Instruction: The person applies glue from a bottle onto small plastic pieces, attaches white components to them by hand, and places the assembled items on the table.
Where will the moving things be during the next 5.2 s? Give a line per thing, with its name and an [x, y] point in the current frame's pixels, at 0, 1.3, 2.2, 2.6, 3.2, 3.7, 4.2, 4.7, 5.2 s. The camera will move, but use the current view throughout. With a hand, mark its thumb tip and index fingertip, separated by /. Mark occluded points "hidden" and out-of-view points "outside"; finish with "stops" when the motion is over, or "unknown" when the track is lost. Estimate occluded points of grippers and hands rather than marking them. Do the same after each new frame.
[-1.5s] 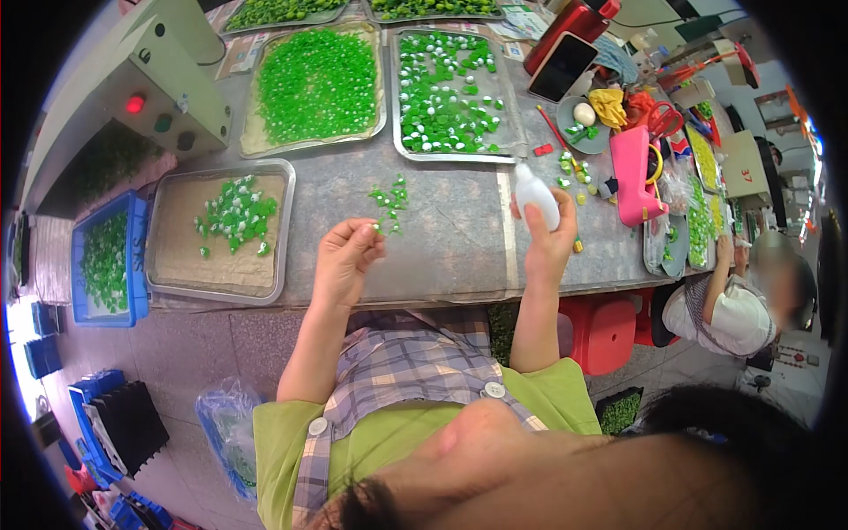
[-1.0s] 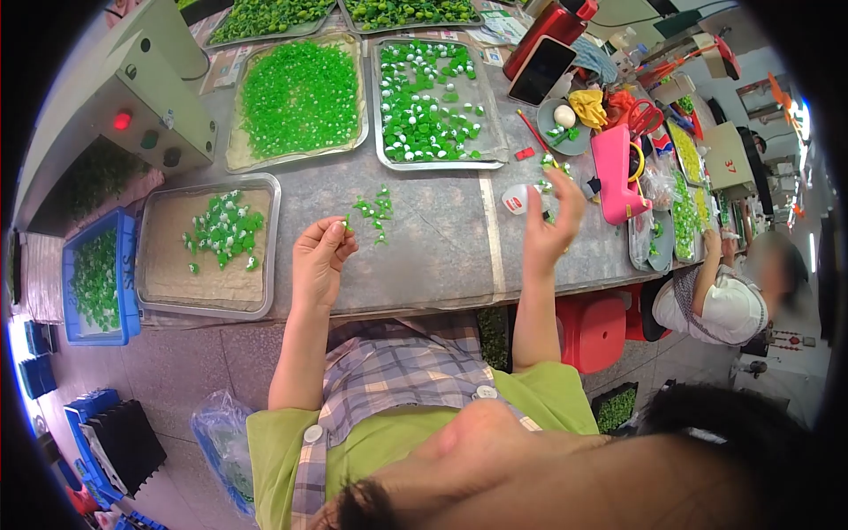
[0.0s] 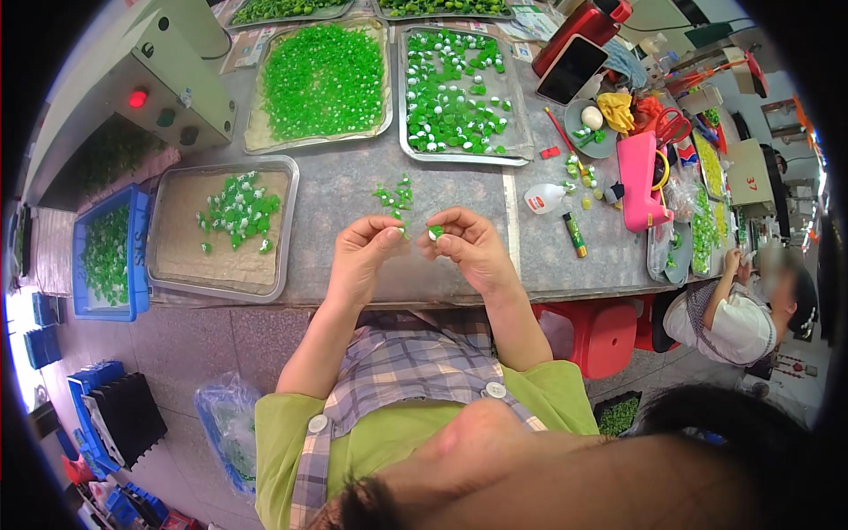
tiny green plastic piece: [401, 231] [420, 249] [421, 250] [427, 255] [430, 260] [433, 259] [433, 257] [431, 258] [245, 221]
green and white plastic figure: [435, 233] [431, 252] [433, 250] [436, 257] [439, 259] [442, 257] [442, 256] [441, 256] [250, 216]
left hand: [394, 231]/[398, 225] [413, 255]/[412, 249] [414, 253]/[413, 249] [421, 261]/[418, 255] [423, 262]/[420, 257] [428, 265]/[427, 253] [426, 264]/[428, 249] [426, 264]/[426, 252] [249, 227]/[241, 219]
right hand: [443, 238]/[434, 224] [441, 251]/[432, 242] [439, 258]/[434, 242] [441, 265]/[437, 251] [445, 264]/[440, 243] [448, 262]/[445, 246] [449, 258]/[443, 247] [445, 258]/[439, 247] [505, 221]/[512, 200]

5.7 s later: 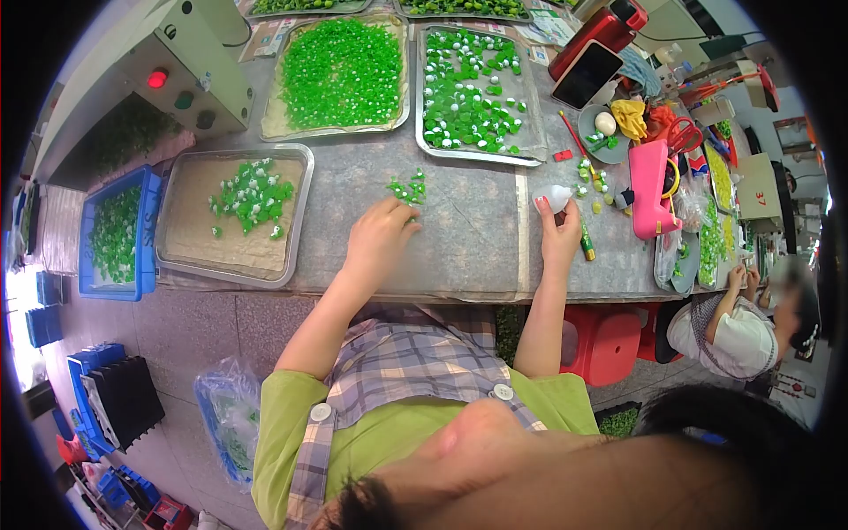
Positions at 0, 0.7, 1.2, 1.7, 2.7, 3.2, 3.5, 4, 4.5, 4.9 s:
white plastic glue bottle: [554, 199] [465, 235] [522, 239] [506, 256] [501, 255] [509, 252] [507, 250] [511, 256] [521, 253] [557, 194]
tiny green plastic piece: [418, 227] [427, 235] [416, 233] [418, 233] [417, 234] [416, 234] [417, 234] [418, 234] [415, 233] [390, 216]
left hand: [416, 226]/[412, 217] [421, 233]/[425, 232] [406, 234]/[411, 227] [407, 233]/[414, 229] unknown
right hand: [541, 201]/[558, 195] [468, 245]/[455, 222] [530, 254]/[529, 225] [497, 264]/[516, 246] [491, 261]/[511, 246] [503, 261]/[519, 244] [499, 255]/[517, 243] [510, 261]/[520, 247] [523, 256]/[530, 245] [551, 197]/[564, 182]

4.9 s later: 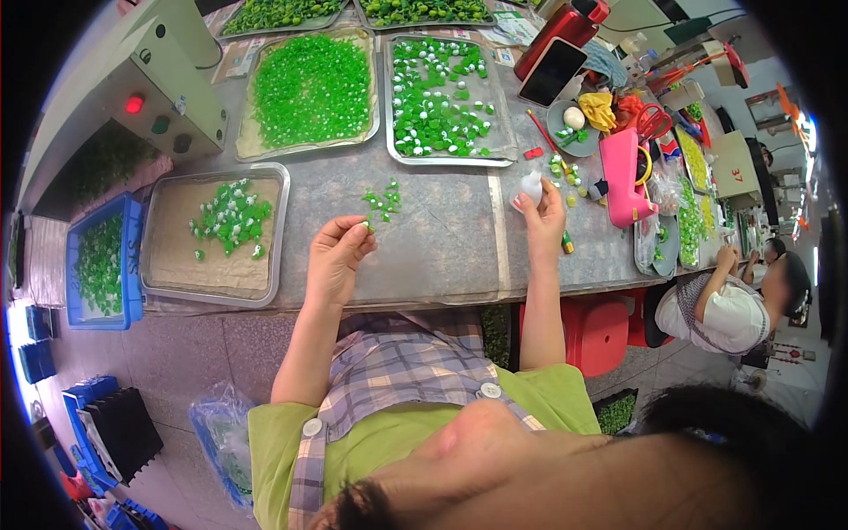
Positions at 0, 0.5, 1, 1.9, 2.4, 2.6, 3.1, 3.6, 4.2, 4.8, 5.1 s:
tiny green plastic piece: [367, 227] [364, 225] [388, 232] [396, 243] [399, 245] [402, 246] [410, 250] [414, 252] [419, 253] stops
green and white plastic figure: hidden hidden [417, 213] [413, 245] [414, 244] [414, 246] [418, 250] [423, 250] [428, 252] stops
left hand: [360, 227]/[361, 220] [355, 225]/[356, 219] [378, 231]/[379, 225] [386, 242]/[391, 238] [393, 248]/[394, 239] [394, 251]/[397, 241] [401, 254]/[401, 248] [405, 256]/[406, 247] [411, 258]/[411, 247] [412, 261]/[414, 249] unknown
right hand: [524, 194]/[536, 178] [418, 147]/[416, 139] [419, 221]/[408, 199] [420, 252]/[415, 236] [420, 252]/[418, 235] [420, 254]/[418, 237] [423, 257]/[421, 243] [430, 255]/[424, 238] [434, 253]/[427, 240] stops

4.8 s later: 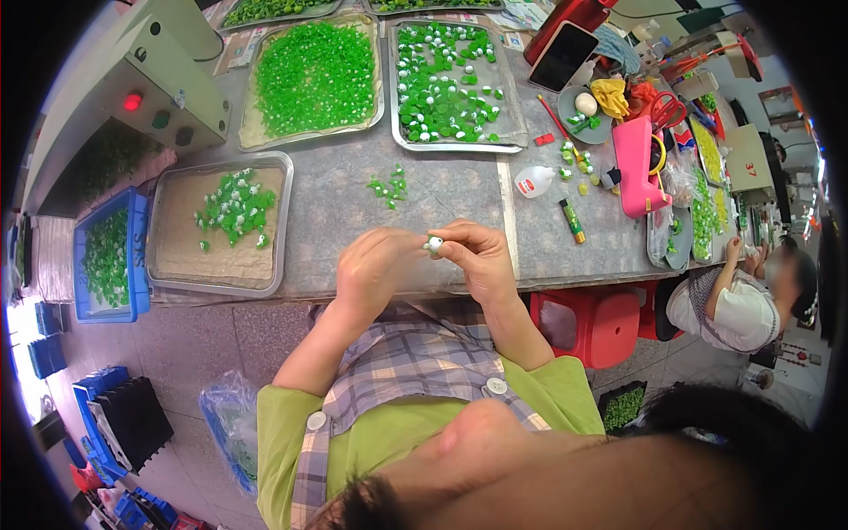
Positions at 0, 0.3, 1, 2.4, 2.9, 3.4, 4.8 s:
white plastic glue bottle: [534, 182] [534, 182] [534, 182] [420, 239] [503, 232] [483, 244] [487, 245]
tiny green plastic piece: [427, 245] [426, 246] [348, 217] hidden hidden hidden hidden
green and white plastic figure: [436, 245] [436, 243] [356, 214] hidden hidden hidden hidden
right hand: [440, 246]/[433, 233] [440, 246]/[434, 234] [475, 221]/[480, 198] [413, 251]/[420, 223] [496, 245]/[511, 220] [468, 251]/[495, 230] [472, 250]/[494, 232]

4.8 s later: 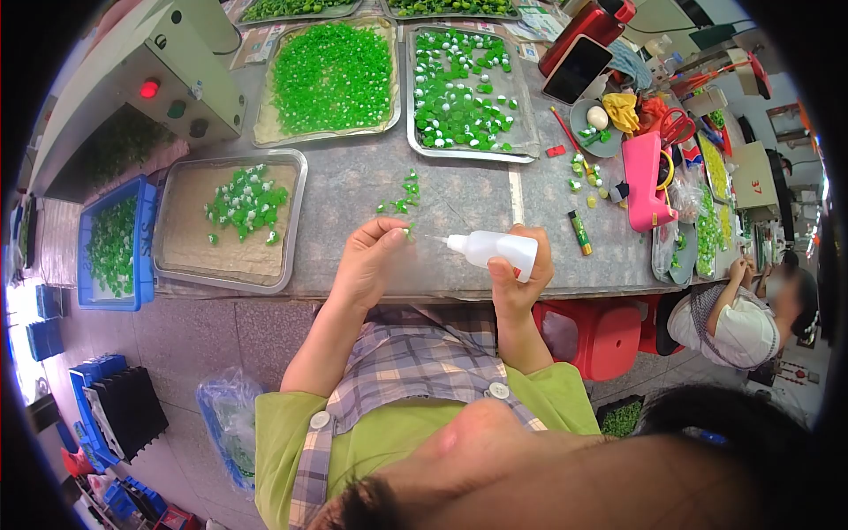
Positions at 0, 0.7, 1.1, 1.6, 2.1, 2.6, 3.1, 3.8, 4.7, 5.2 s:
white plastic glue bottle: [500, 252] [496, 246] [504, 252] [497, 253] [559, 187] [547, 188] stops
tiny green plastic piece: [407, 232] [406, 231] [404, 231] [396, 226] [388, 222] [393, 217] [385, 218] [418, 235] [427, 244] [429, 247]
green and white plastic figure: hidden hidden hidden hidden hidden hidden [435, 160] [443, 236] [436, 243] [437, 246]
right hand: [485, 257]/[506, 240] [487, 256]/[506, 238] [503, 260]/[514, 242] [492, 260]/[507, 244] [551, 192]/[564, 179] [484, 147]/[484, 142] [442, 166]/[435, 155] [447, 241]/[446, 221] [443, 250]/[441, 234] [445, 250]/[440, 234]

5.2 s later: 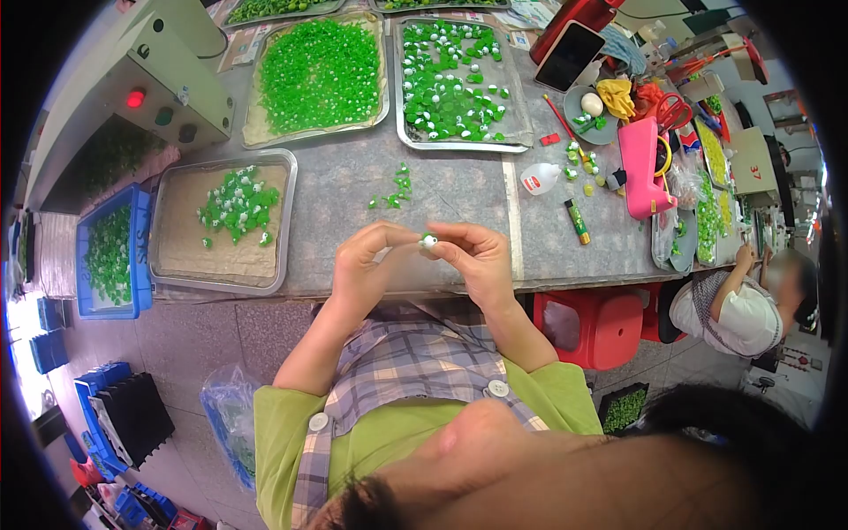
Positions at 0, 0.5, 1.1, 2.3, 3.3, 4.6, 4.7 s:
white plastic glue bottle: [541, 178] [541, 178] [541, 178] [541, 178] [541, 178] [443, 223] [349, 280]
tiny green plastic piece: [421, 242] [426, 244] [426, 244] [430, 244] [442, 245] hidden hidden
green and white plastic figure: [429, 241] [435, 243] [435, 241] [440, 243] [451, 244] hidden hidden
green and yellow glue tube: [578, 221] [578, 221] [578, 221] [578, 221] [578, 221] [593, 230] [499, 263]
left hand: [412, 246]/[410, 240] [418, 249]/[416, 240] [418, 250]/[419, 237] [423, 248]/[423, 238] [433, 251]/[436, 238] [458, 247]/[443, 211] [366, 299]/[349, 269]
right hand: [437, 245]/[432, 229] [441, 246]/[436, 233] [442, 242]/[435, 231] [453, 247]/[442, 231] [464, 249]/[454, 229] [576, 213]/[586, 202] [485, 239]/[489, 219]

